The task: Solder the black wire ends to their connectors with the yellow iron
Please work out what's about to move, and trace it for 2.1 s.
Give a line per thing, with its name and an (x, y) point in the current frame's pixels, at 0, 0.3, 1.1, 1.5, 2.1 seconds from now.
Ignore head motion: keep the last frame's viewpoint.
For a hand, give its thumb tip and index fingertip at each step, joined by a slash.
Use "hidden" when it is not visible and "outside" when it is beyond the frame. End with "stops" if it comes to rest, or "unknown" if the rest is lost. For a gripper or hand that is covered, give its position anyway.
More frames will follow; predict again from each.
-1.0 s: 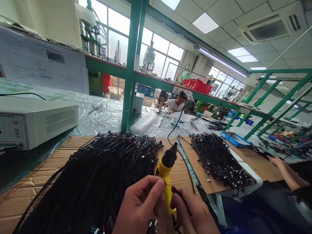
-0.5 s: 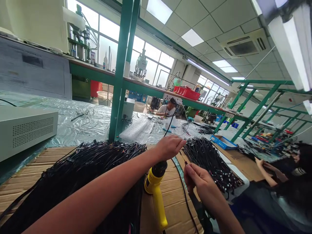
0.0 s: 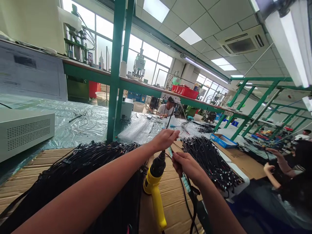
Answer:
black cable with thin wire ends: (174, 155) (171, 152) (168, 152) stops
left hand: (182, 134)/(179, 140) (176, 134)/(173, 141) (170, 135)/(168, 141) (168, 137)/(166, 143) (170, 137)/(167, 144)
right hand: (172, 153)/(174, 164) (168, 152)/(170, 161) (165, 153)/(168, 162) stops

